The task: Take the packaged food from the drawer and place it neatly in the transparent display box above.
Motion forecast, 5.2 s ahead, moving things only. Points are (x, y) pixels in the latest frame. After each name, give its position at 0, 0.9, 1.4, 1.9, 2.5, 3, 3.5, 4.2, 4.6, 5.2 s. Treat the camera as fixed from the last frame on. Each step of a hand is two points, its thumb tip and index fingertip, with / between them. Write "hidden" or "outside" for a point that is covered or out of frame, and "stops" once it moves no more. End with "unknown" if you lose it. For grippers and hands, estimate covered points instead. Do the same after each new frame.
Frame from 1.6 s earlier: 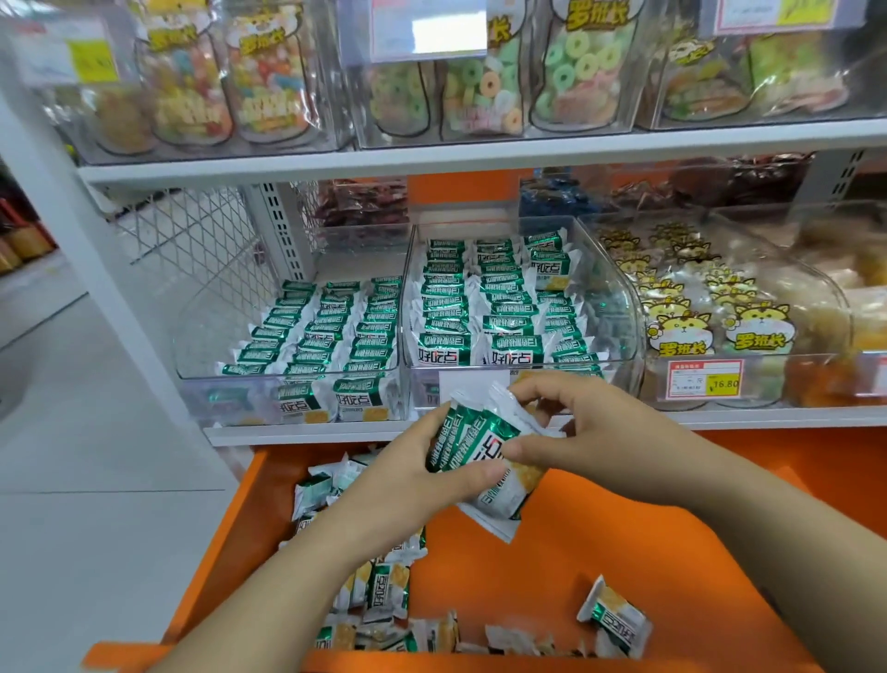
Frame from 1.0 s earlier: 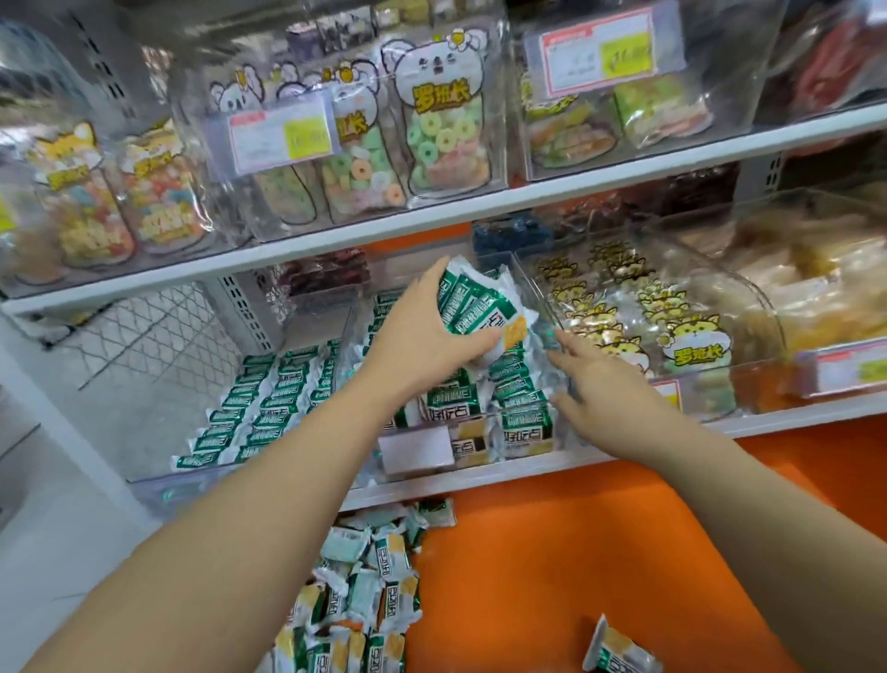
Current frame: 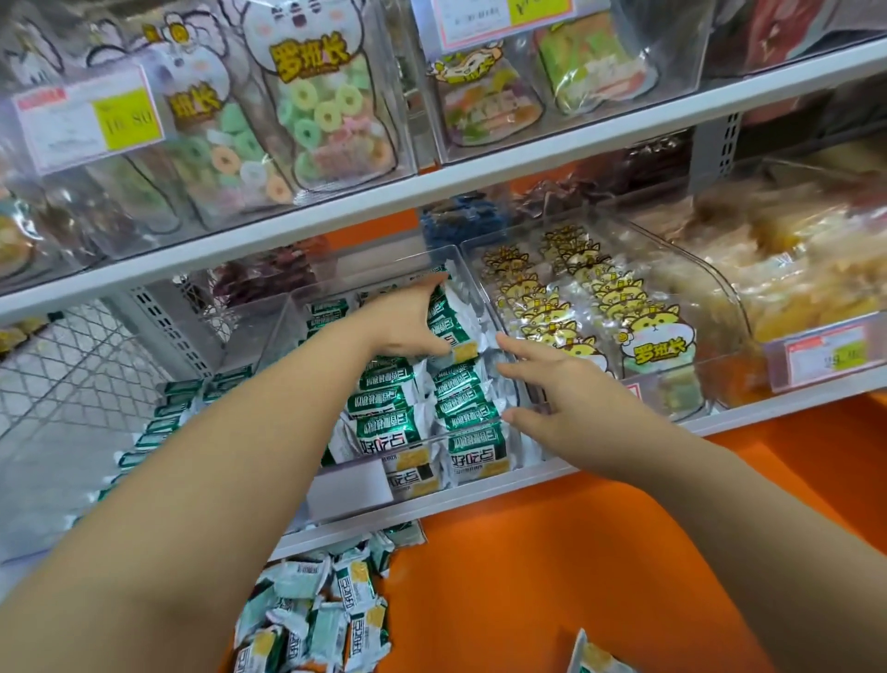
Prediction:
green-white biscuit packet: (596, 658) (596, 658) (596, 658) (596, 658) (596, 658) (596, 658) (561, 652) (469, 645) (425, 615) (424, 490)
green-white biscuit packet: hidden hidden hidden hidden hidden (368, 630) (391, 628) (425, 609) (390, 589) (383, 463)
left hand: (448, 350)/(445, 270) (468, 351)/(465, 291) (449, 337)/(442, 316) (457, 344)/(464, 323) (364, 595)/(386, 590) (355, 654)/(377, 609) (390, 658)/(400, 640) (427, 613)/(430, 544) (401, 602)/(417, 547) (430, 492)/(399, 405)
right hand: (495, 406)/(485, 354) (488, 409)/(478, 353) (486, 409)/(477, 353) (488, 406)/(472, 376) (529, 596)/(515, 569) (564, 658)/(558, 633) (547, 628)/(549, 619) (457, 610)/(475, 599) (423, 587)/(437, 565) (442, 458)/(477, 469)

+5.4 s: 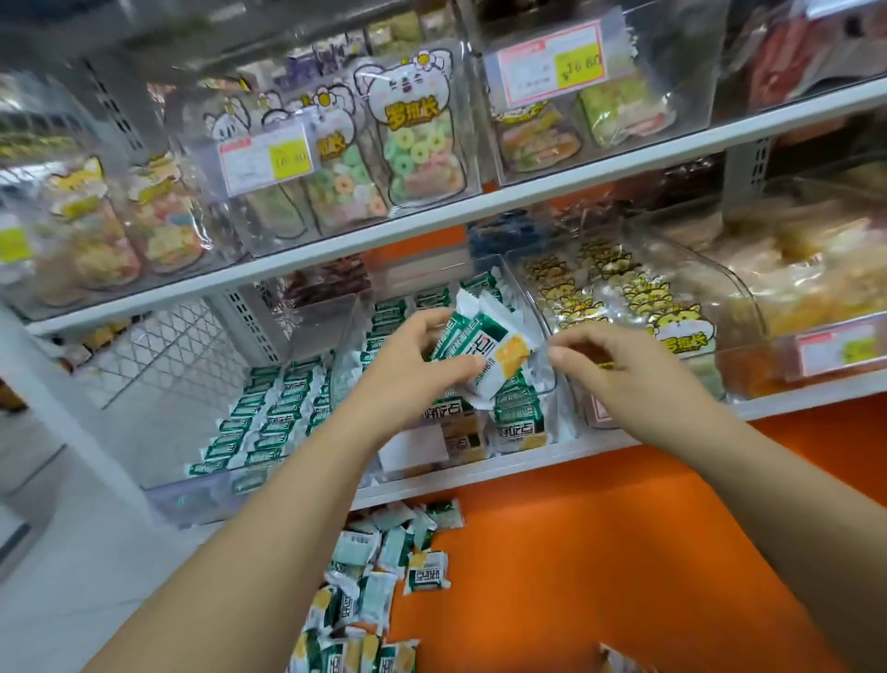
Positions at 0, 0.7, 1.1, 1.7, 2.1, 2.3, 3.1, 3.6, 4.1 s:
green-white biscuit packet: (489, 348) (503, 333) (504, 344) (513, 356) (513, 357) stops
green-white biscuit packet: (457, 333) (486, 311) (494, 328) hidden hidden hidden hidden hidden hidden
bunch of green-white biscuit packets: hidden hidden hidden hidden hidden hidden (379, 589) (424, 627) (464, 617)
left hand: (490, 360)/(466, 314) (498, 344)/(483, 294) (497, 355)/(504, 302) (485, 359)/(497, 315) (503, 362)/(507, 315) (501, 353)/(505, 328) (390, 620)/(393, 571) (422, 672)/(442, 615) (447, 653)/(487, 610)
right hand: (543, 352)/(535, 351) (586, 414)/(576, 361) (584, 414)/(573, 360) (578, 413)/(575, 359) (576, 408)/(567, 357) (573, 414)/(553, 385) (530, 554)/(521, 548) (536, 572)/(530, 563) (517, 554)/(509, 541)

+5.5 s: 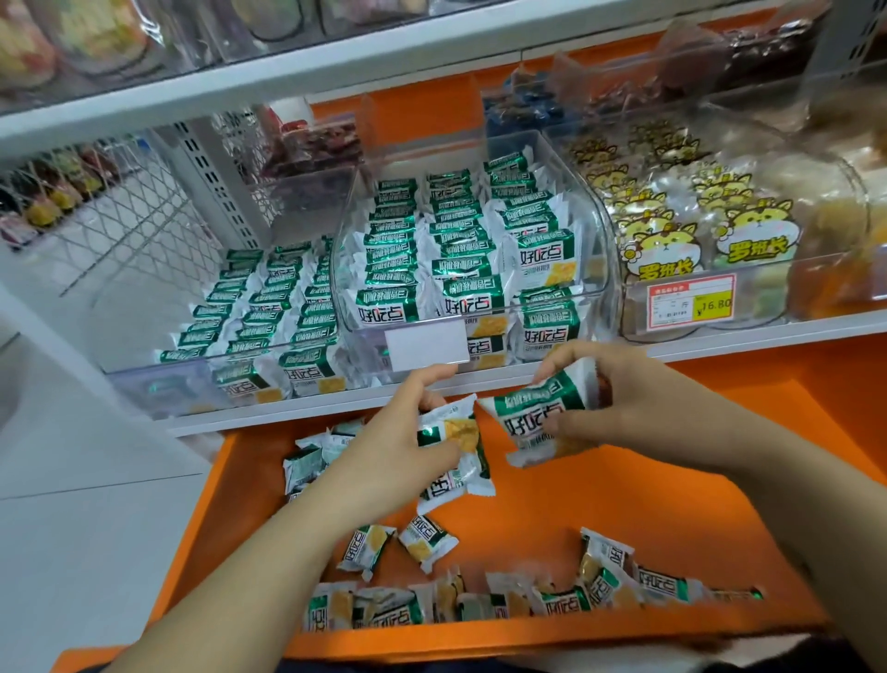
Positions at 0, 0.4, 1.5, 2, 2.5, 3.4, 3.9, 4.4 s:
bunch of green-white biscuit packets: (499, 427) (503, 447) (567, 225) (542, 263) (565, 282) (554, 280) stops
left hand: (458, 440)/(464, 362) (482, 423)/(478, 370) (571, 248)/(564, 172) (541, 284)/(552, 217) (580, 307)/(566, 235) (412, 448)/(426, 443) (344, 523)/(353, 504) (344, 511)/(355, 492)
right hand: (538, 424)/(534, 389) (522, 463)/(510, 426) (631, 322)/(641, 254) (626, 321)/(633, 255) (618, 324)/(628, 257) (528, 442)/(515, 427) unknown

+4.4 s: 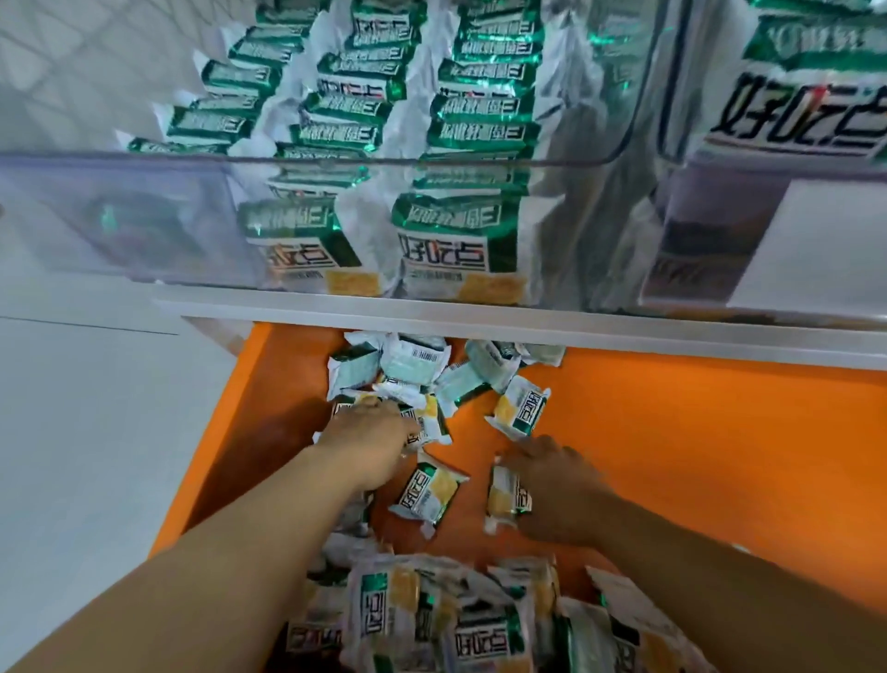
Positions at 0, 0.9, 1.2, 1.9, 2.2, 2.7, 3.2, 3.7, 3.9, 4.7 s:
small stack of green-white biscuit packets: (509, 494) (534, 472) (525, 482) (558, 494) (574, 486) hidden hidden hidden hidden hidden
green-white biscuit packet: (428, 493) (428, 493) (428, 493) (445, 501) (478, 479) hidden hidden hidden hidden hidden
left hand: (409, 448)/(421, 422) (412, 474)/(432, 447) (406, 475)/(428, 449) (429, 500)/(451, 431) (477, 489)/(479, 440) (780, 633)/(791, 332) unknown
right hand: (505, 505)/(497, 445) (510, 485)/(553, 427) (528, 496)/(501, 432) (551, 519)/(545, 449) (559, 523)/(564, 447) unknown

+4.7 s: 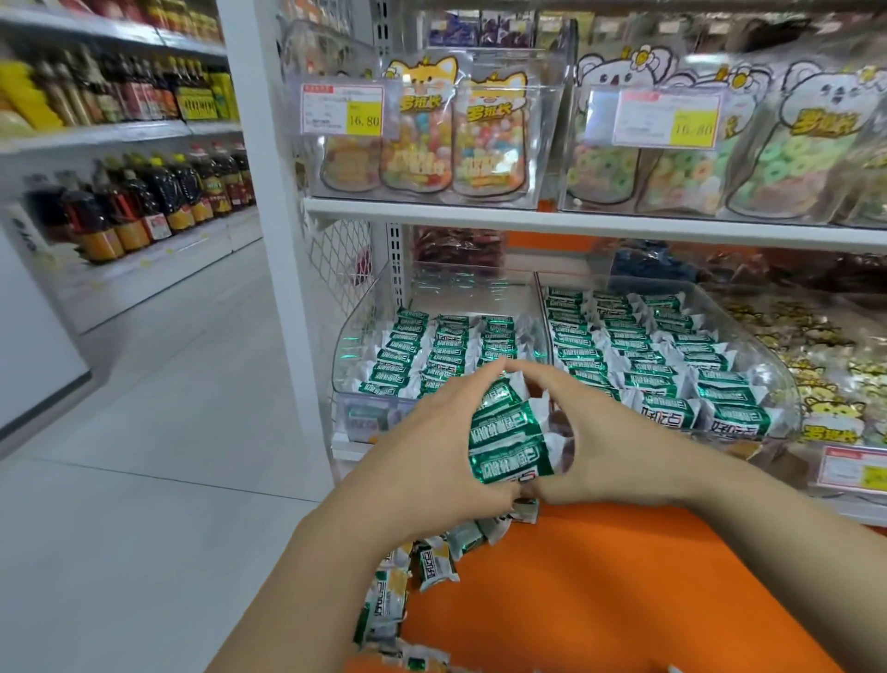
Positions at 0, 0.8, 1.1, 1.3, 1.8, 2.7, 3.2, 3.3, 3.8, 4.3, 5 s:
small stack of green-white biscuit packets: (513, 448) (481, 333) (502, 315) (507, 320) (509, 321) (509, 317) (511, 320) (511, 320) (504, 312) stops
green-white biscuit packet: (499, 402) (481, 295) (502, 285) (507, 293) (510, 295) (506, 291) stops
left hand: (526, 490)/(519, 347) (484, 350)/(485, 276) (513, 329)/(507, 275) (509, 335)/(509, 278) (504, 327)/(513, 286) (507, 317)/(516, 288) (508, 317)/(519, 295) (508, 316)/(519, 293) (494, 333)/(514, 319) (360, 517)/(378, 514) (341, 519)/(364, 515)
right hand: (512, 484)/(489, 355) (536, 327)/(532, 302) (538, 327)/(529, 300) (537, 326)/(529, 298) (539, 324)/(526, 299) (539, 324)/(526, 300) (534, 328)/(527, 300) (534, 328)/(529, 299) (540, 346)/(535, 315) (452, 533)/(447, 521) (384, 604)/(386, 517)

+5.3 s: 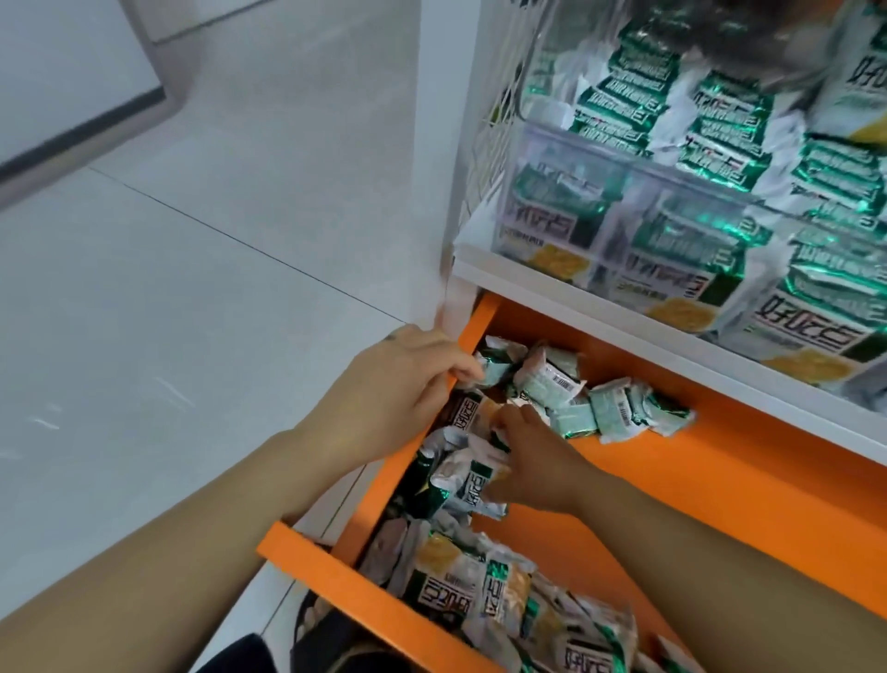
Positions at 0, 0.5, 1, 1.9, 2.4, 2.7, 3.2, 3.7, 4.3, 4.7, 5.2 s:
pair of green-white biscuit packets: (474, 476) (719, 523) hidden outside outside outside outside outside hidden hidden hidden
green-white biscuit packet: hidden hidden hidden hidden hidden hidden (471, 460) (471, 460) (459, 479) (464, 474) (454, 486)
left hand: (443, 371)/(478, 378) (595, 402)/(633, 360) unknown
right hand: (478, 488)/(487, 415) (656, 566)/(691, 409) unknown

